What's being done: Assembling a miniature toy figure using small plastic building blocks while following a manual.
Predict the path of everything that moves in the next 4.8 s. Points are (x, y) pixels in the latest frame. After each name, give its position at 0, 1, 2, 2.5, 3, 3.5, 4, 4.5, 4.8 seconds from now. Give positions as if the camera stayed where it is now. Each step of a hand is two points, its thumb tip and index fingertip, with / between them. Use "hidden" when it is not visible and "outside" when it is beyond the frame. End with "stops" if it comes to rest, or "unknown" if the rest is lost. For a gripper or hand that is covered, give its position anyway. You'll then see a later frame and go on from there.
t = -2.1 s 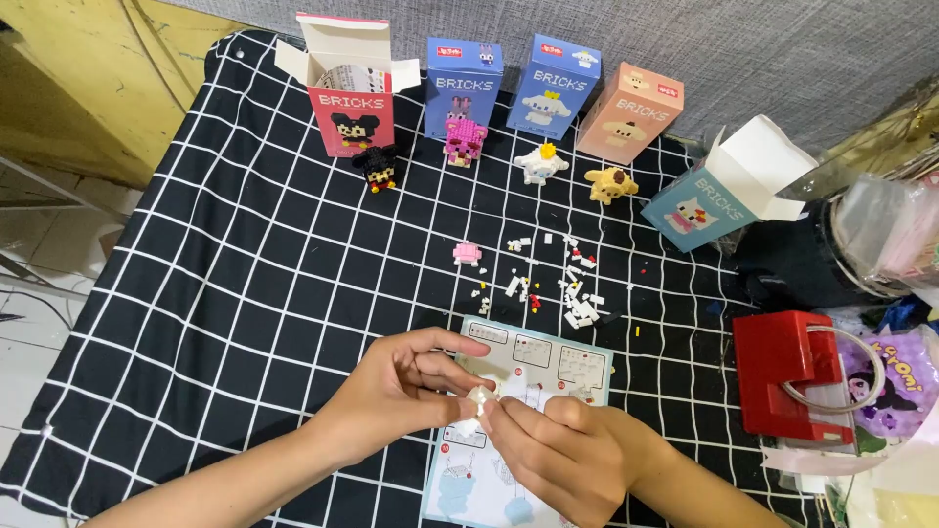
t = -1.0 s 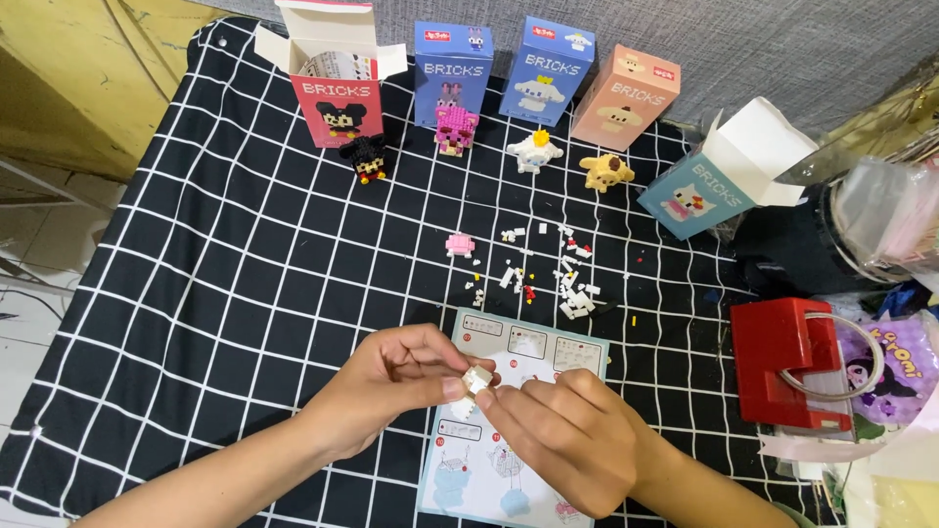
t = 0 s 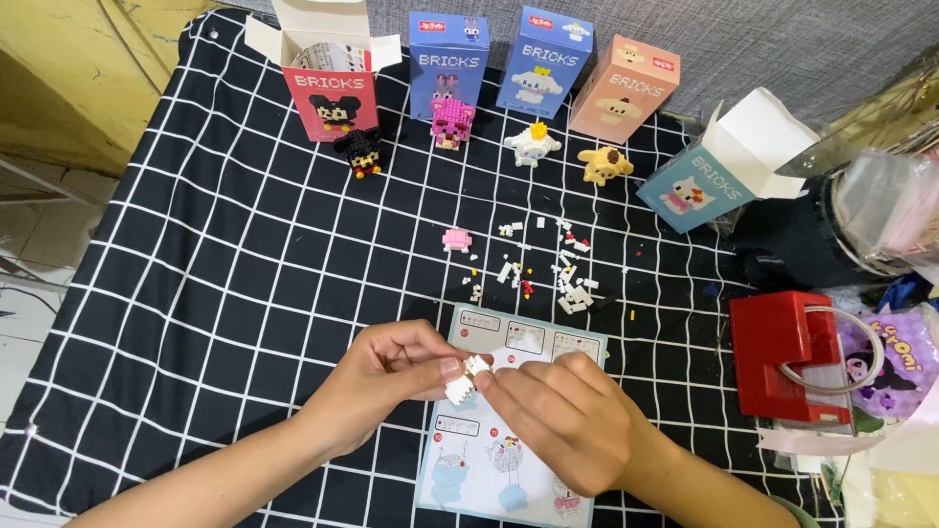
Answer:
partly built white brick figure head: (467, 378) (466, 373) (468, 368) (465, 360) (462, 354) stops
left hand: (457, 367)/(461, 365) (460, 365)/(475, 362) (462, 372)/(479, 355) (467, 387)/(480, 356) (468, 378)/(481, 361) (465, 372)/(477, 356) stops
right hand: (509, 420)/(488, 384) (500, 399)/(483, 372) (494, 386)/(480, 371) (483, 374)/(489, 357) (487, 374)/(482, 353) (480, 376)/(485, 352) (483, 367)/(484, 351) stops

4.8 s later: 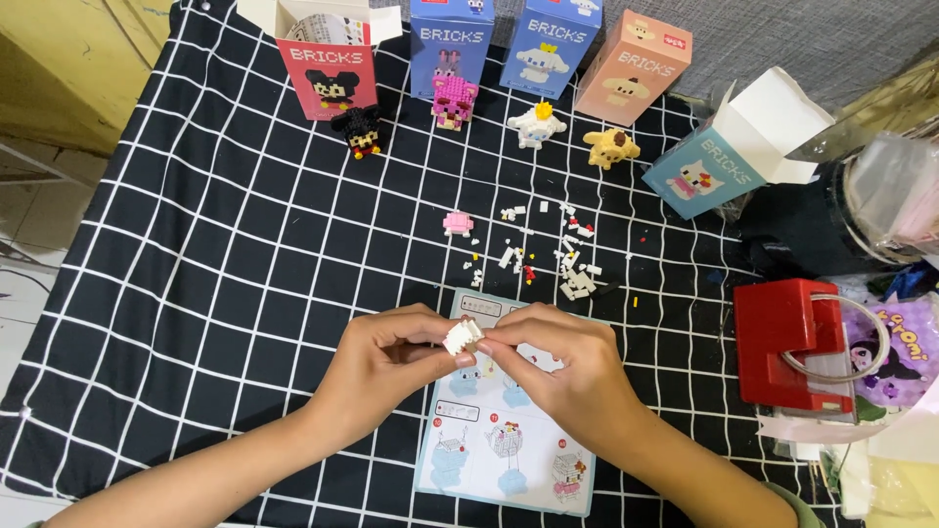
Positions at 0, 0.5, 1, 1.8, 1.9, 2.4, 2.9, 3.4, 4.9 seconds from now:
partly built white brick figure head: (462, 337) (464, 337) (467, 328) (454, 334) (452, 335) (450, 327) (468, 357) (484, 379) (482, 383)
tiny white brick: hidden hidden hidden (543, 346) (540, 356) (536, 364) (531, 373) hidden hidden
left hand: (468, 364)/(478, 339) (472, 366)/(477, 342) (472, 349)/(490, 331) (467, 355)/(480, 340) (464, 349)/(477, 342) (460, 335)/(474, 337) (488, 373)/(492, 363) (490, 401)/(500, 388) (496, 404)/(499, 394)
right hand: (482, 350)/(478, 338) (483, 348)/(476, 336) (492, 346)/(486, 339) (537, 359)/(522, 343) (545, 369)/(526, 347) (558, 392)/(546, 394) (536, 383)/(527, 366) (516, 390)/(505, 369) (505, 386)/(497, 368)

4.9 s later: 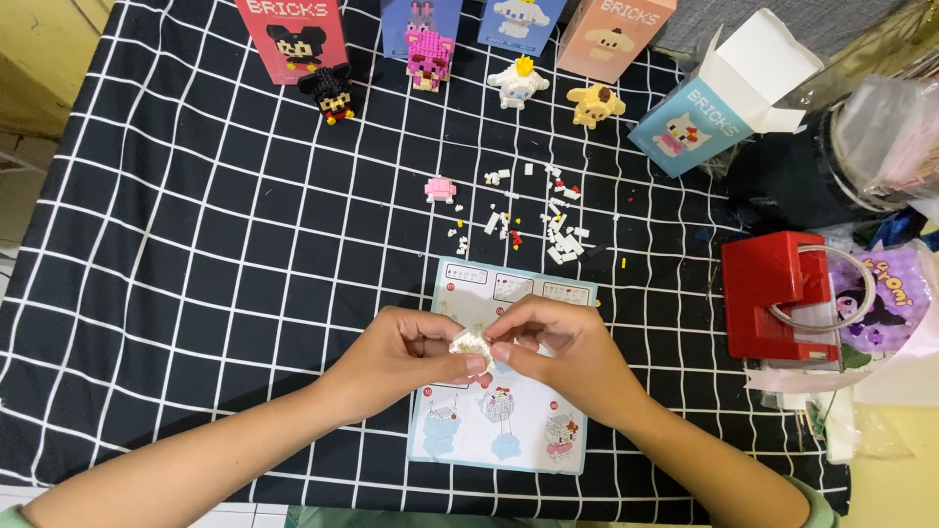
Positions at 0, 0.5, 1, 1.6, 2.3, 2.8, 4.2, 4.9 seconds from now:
partly built white brick figure head: (471, 349) (465, 343) (461, 344) (473, 344) (481, 312) (501, 263) (471, 332) (479, 331)
left hand: (486, 368)/(489, 359) (481, 365)/(480, 357) (477, 363)/(474, 358) (483, 329)/(496, 334) (484, 313)/(488, 295) (509, 270)/(505, 255) (469, 354)/(477, 314) (474, 352)/(480, 332)
right hand: (494, 351)/(486, 334) (485, 352)/(477, 332) (479, 362)/(471, 332) (498, 333)/(484, 316) (498, 325)/(489, 308) (515, 264)/(500, 251) (552, 331)/(536, 310) (576, 338)/(557, 328)

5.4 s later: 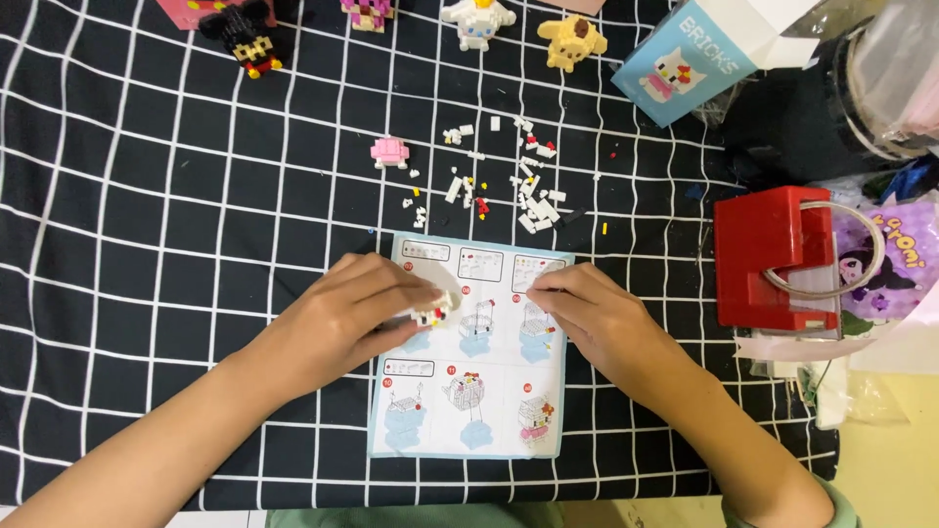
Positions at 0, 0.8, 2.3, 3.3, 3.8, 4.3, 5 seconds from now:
left hand: (423, 326)/(432, 305) (418, 322)/(429, 309) (419, 325)/(427, 301) (419, 327)/(419, 296) (418, 323)/(415, 294) stops
right hand: (550, 314)/(529, 304) (554, 313)/(538, 303) (546, 316)/(533, 306) (548, 265)/(543, 255) (560, 290)/(548, 272) (530, 398)/(493, 345) (532, 407)/(487, 340)

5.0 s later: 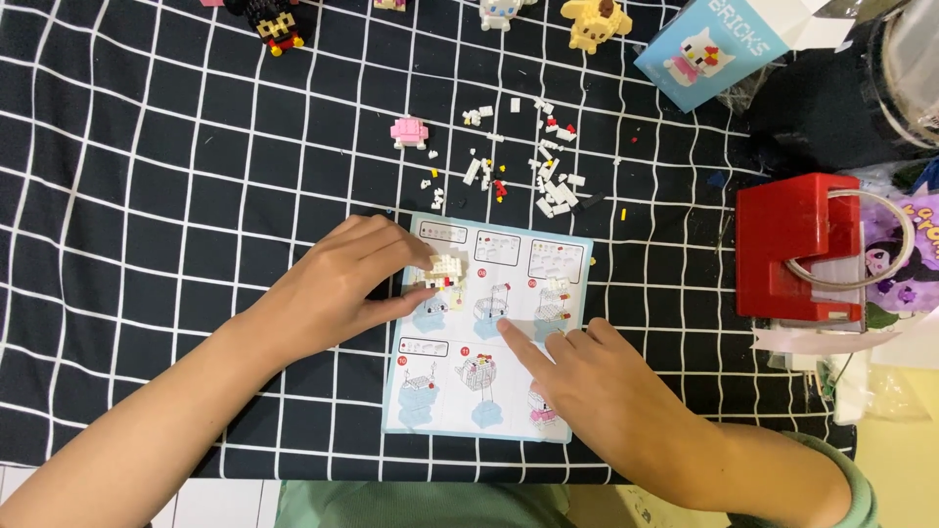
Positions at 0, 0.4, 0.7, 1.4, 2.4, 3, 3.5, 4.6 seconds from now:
right hand: (546, 390)/(502, 322) (554, 382)/(502, 322) (558, 381)/(502, 324) (551, 382)/(503, 324) (574, 376)/(513, 323) (570, 383)/(513, 323) (570, 391)/(513, 322) (585, 392)/(514, 322)

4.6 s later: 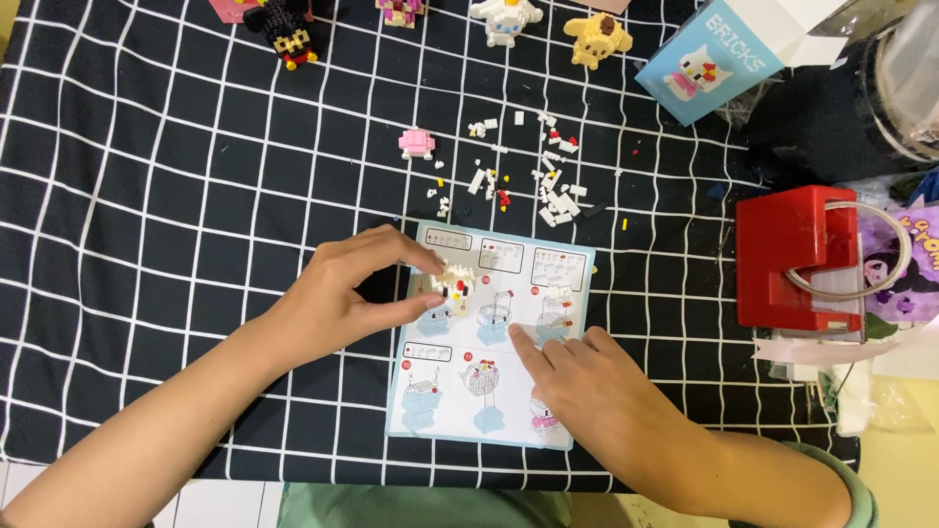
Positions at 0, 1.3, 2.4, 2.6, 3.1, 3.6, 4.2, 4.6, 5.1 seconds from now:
partly built white brick figure head: (453, 285) (470, 304) (472, 297) (471, 298) (468, 291) (471, 292) (471, 299) (468, 296) (471, 304)
left hand: (437, 308)/(440, 276) (477, 342)/(479, 283) (480, 329)/(484, 283) (480, 332)/(483, 283) (478, 322)/(480, 276) (480, 323)/(482, 278) (482, 333)/(482, 287) (481, 331)/(481, 284) (482, 336)/(484, 293)
right hand: (586, 400)/(516, 329) (489, 322)/(481, 316) (492, 317)/(480, 308) (491, 317)/(480, 308) (491, 312)/(477, 301) (495, 313)/(481, 303) (494, 318)/(480, 309) (492, 316)/(478, 305) (494, 322)/(481, 313)

